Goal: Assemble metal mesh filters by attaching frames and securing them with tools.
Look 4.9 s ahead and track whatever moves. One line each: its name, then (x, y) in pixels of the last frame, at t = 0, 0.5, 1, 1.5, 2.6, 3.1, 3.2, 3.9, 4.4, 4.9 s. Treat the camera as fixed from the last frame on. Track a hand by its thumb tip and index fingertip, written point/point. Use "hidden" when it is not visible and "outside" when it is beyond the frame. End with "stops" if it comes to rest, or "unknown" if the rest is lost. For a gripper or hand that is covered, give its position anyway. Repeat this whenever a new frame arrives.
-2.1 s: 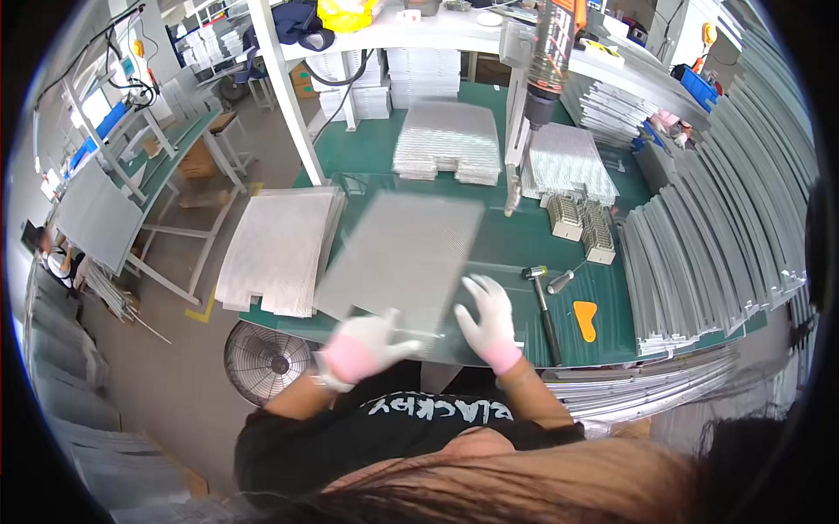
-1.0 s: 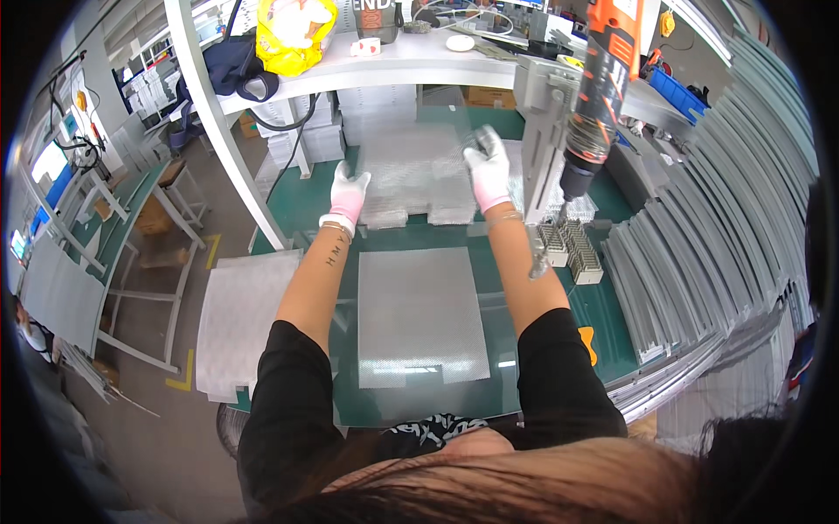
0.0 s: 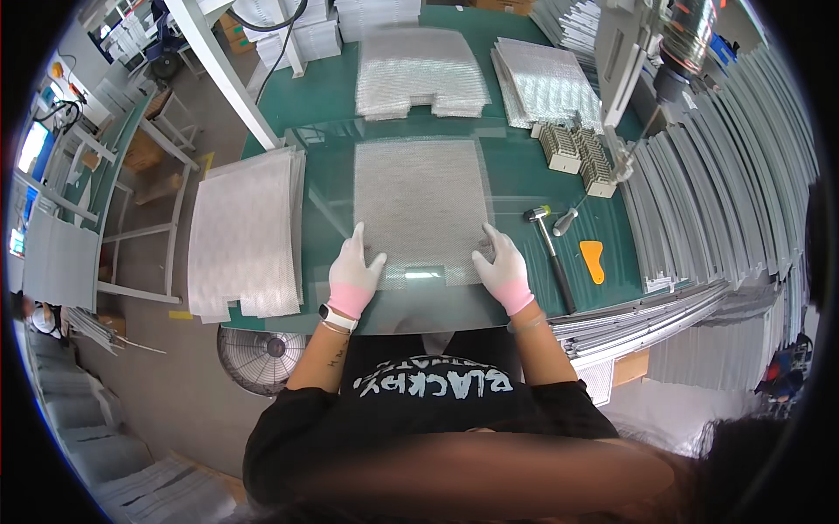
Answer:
shiny metal mesh sheet: (548, 81) (548, 81) (543, 80) (427, 118) (422, 210) (423, 216) (422, 235) (425, 251) stops
left hand: (383, 256)/(359, 223) (385, 255)/(361, 221) (380, 259)/(372, 219) (440, 210)/(429, 180) (390, 259)/(364, 224) (382, 266)/(372, 222) (385, 288)/(376, 243) (408, 330)/(415, 332) (405, 336)/(415, 332) (417, 334)/(428, 346)
right hand: (477, 253)/(488, 224) (474, 253)/(484, 223) (528, 117)/(554, 110) (449, 252)/(483, 190) (476, 268)/(494, 238) (559, 165)/(562, 155) (559, 166)/(563, 157) (450, 345)/(439, 332) (450, 342)/(438, 333) (449, 332)/(446, 335)

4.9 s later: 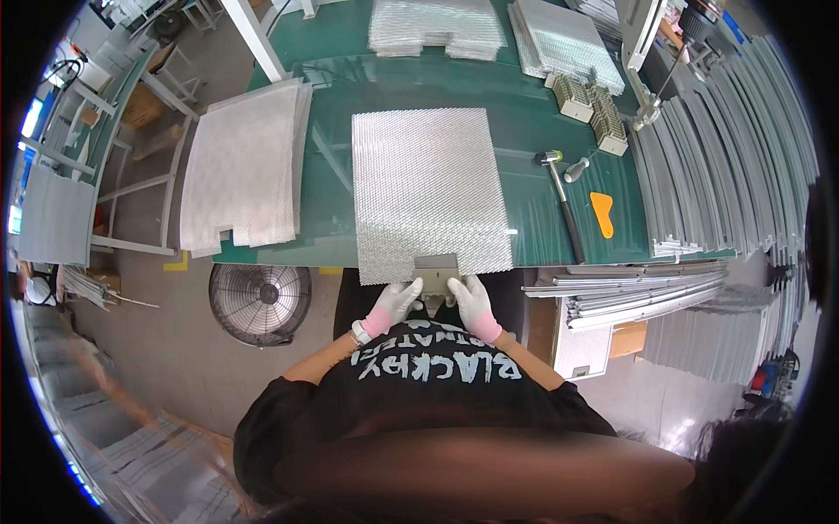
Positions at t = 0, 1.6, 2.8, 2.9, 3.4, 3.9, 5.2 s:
shiny metal mesh sheet: (430, 190) (447, 215) (446, 162) (446, 162) (446, 162) (446, 162) (440, 135)
small gray latch: (437, 279) (478, 297) (445, 220) (445, 220) (445, 220) (445, 220) (430, 194)
aluminum frame strip: hidden hidden (607, 299) (603, 297) (540, 302) (482, 300) (508, 226)
left hand: (417, 278)/(427, 292) (475, 277)/(493, 248) (454, 321)/(458, 317) (465, 313)/(470, 307) (428, 309)/(442, 300) (204, 245)/(239, 238) (491, 195)/(495, 196)
right hand: (451, 276)/(447, 280) (491, 276)/(480, 279) (509, 297)/(511, 292) (482, 302)/(485, 298) (408, 324)/(408, 316) (626, 293)/(608, 277) (504, 245)/(512, 216)

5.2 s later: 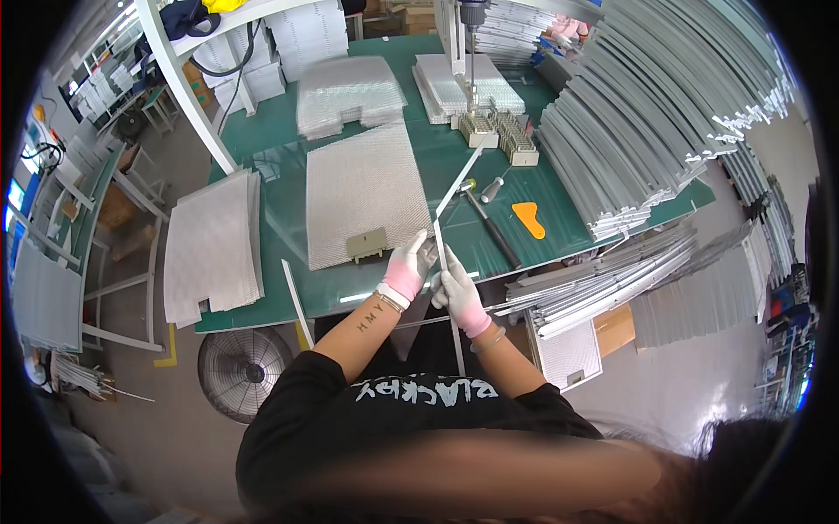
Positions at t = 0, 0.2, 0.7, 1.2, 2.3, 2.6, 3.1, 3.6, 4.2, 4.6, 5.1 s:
shiny metal mesh sheet: (366, 193) (368, 184) (365, 195) (364, 181) (343, 40) (352, 112) (358, 184) (353, 214) (382, 329) (376, 326) (377, 323)
small gray latch: (367, 244) (367, 234) (375, 245) (383, 247) (354, 171) (362, 213) (363, 258) (354, 268) (358, 263) stops
aluminum frame strip: (443, 255) (442, 254) (456, 274) (464, 281) (480, 148) (465, 165) (468, 163) (451, 204) (458, 272) (461, 278) (463, 268)
left hand: (421, 233)/(425, 233) (420, 228)/(426, 227) (380, 262)/(391, 249) (318, 264)/(306, 243) (271, 198)/(263, 180) (297, 234)/(291, 213) (289, 227)/(284, 210) (256, 218)/(256, 187) (331, 338)/(346, 313) (314, 292)/(331, 286) (375, 283)/(377, 275)
right hand: (443, 272)/(446, 246) (444, 268)/(442, 244) (426, 230)/(427, 232) (445, 233)/(442, 229) (441, 154)/(461, 171) (433, 201)/(431, 187) (440, 190)/(435, 177) (456, 150)/(444, 138) (517, 349)/(499, 325) (497, 349)/(493, 341) (499, 323)/(484, 302)

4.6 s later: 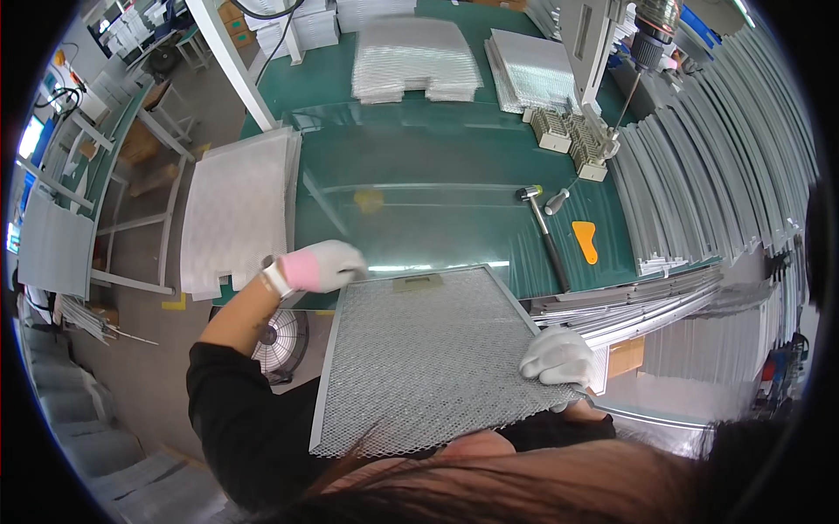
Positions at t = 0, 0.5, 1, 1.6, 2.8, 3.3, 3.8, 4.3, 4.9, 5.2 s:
shiny metal mesh sheet: (433, 360) (426, 346) (421, 220) (424, 232) (423, 224) (422, 240) (422, 250) (417, 255) (415, 270) (399, 268)
small gray latch: (418, 284) (417, 278) (417, 272) (415, 278) (415, 269) (415, 279) (416, 295) (416, 300) (412, 305) (404, 310)
aluminum frame strip: (522, 312) (524, 300) (537, 204) (531, 244) (528, 233) (532, 241) (531, 250) (533, 262) (520, 278) (515, 281)
left hand: (350, 280)/(368, 274) (422, 288)/(423, 274) (307, 214)/(293, 198) (323, 222)/(310, 208) (336, 258)/(306, 207) (307, 242)/(308, 233) (304, 231)/(308, 226) (307, 223)/(311, 211) (329, 230)/(321, 227) (323, 232)/(245, 207)
right hand: (542, 394)/(538, 382) (558, 383)/(545, 352) (466, 267)/(488, 228) (541, 193)/(546, 181) (547, 184)/(547, 177) (544, 188)/(590, 137) (567, 210)/(556, 158) (576, 225)/(528, 205) (512, 231)/(484, 225) (473, 227)/(424, 217)

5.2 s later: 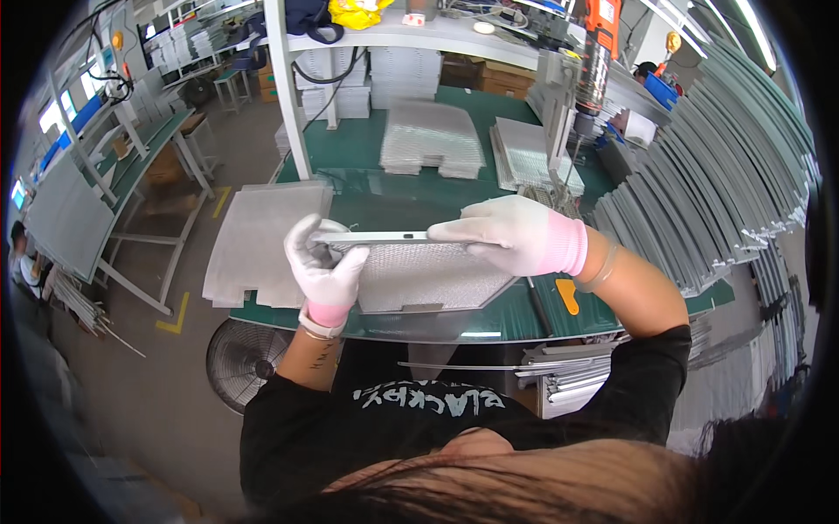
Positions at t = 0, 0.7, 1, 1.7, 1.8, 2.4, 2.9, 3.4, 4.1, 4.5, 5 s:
shiny metal mesh sheet: (422, 275) (419, 270) (423, 258) (430, 252) (433, 251) (430, 249) (391, 231) (421, 233) stops
small gray latch: (422, 308) (412, 308) (417, 305) (420, 297) (421, 297) (418, 294) (351, 220) (360, 214) stops
aluminum frame strip: (505, 287) (504, 286) (506, 269) (518, 252) (520, 251) (524, 247) (390, 205) (424, 201) stops
orange plastic scraper: (566, 295) (566, 295) (566, 295) (574, 314) (514, 316) (521, 275) (572, 286) stops
black-handled mallet: (539, 308) (539, 308) (539, 308) (539, 308) (539, 308) (536, 291) (534, 283) (620, 261) (623, 243) (535, 287) (548, 284)
orange and black electric screwdriver with screw feeder: (595, 63) (595, 63) (595, 63) (595, 63) (595, 63) (595, 63) (595, 63) (595, 63) (595, 63) (595, 63) (591, 101)
left hand: (366, 246)/(313, 215) (350, 231)/(333, 207) (353, 233)/(337, 208) (345, 220)/(336, 197) (350, 215)/(341, 193) (353, 214)/(346, 193) (506, 263)/(522, 264) (525, 250)/(528, 209) (522, 245)/(523, 205) (525, 251)/(528, 211) (521, 247)/(518, 228)
right hand: (476, 250)/(444, 237) (474, 241)/(435, 221) (521, 210)/(508, 181) (581, 326)/(584, 315) (531, 324)/(527, 314) (531, 287)/(537, 277) (539, 309)/(543, 290) (618, 307)/(629, 266) (606, 299)/(616, 254) (539, 313)/(539, 285) (596, 57)/(598, 40)

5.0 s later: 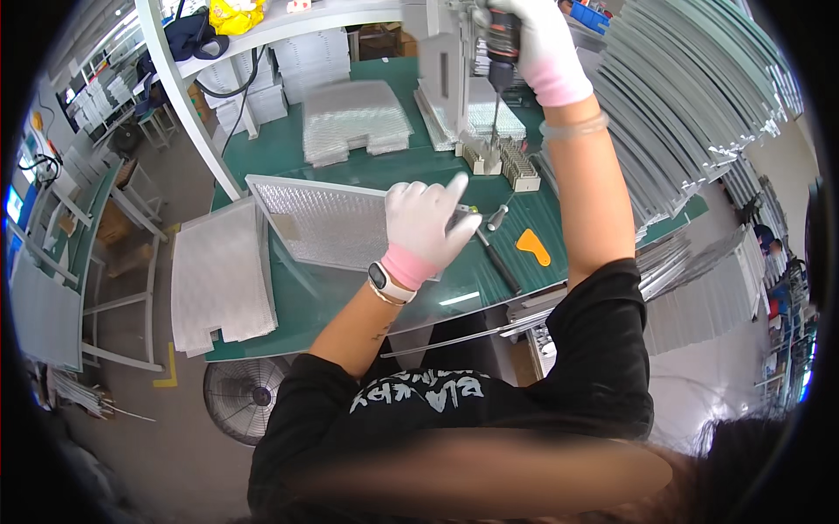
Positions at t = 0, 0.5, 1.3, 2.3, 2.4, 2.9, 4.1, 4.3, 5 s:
small gray latch: (285, 225) (293, 220) (293, 221) (298, 217) (299, 216) (294, 219) (290, 220) (286, 222) (290, 216)
orange and black electric screwdriver with screw feeder: (505, 37) (560, 95) (552, 122) (546, 118) (553, 119) (579, 108) (572, 60) (557, 56) (493, 56)
left hand: (466, 215)/(458, 195) (456, 208)/(450, 202) (449, 211)/(442, 207) (448, 211)/(447, 200) (452, 213)/(451, 201) (450, 209)/(450, 199) (479, 213)/(455, 214) (475, 216)/(458, 217) (470, 214)/(466, 205)
right hand: outside (570, 56)/(551, 57) (545, 98)/(527, 81) (554, 94)/(533, 79) (554, 100)/(534, 84) (582, 77)/(555, 52) outside outside (510, 16)/(487, 27)

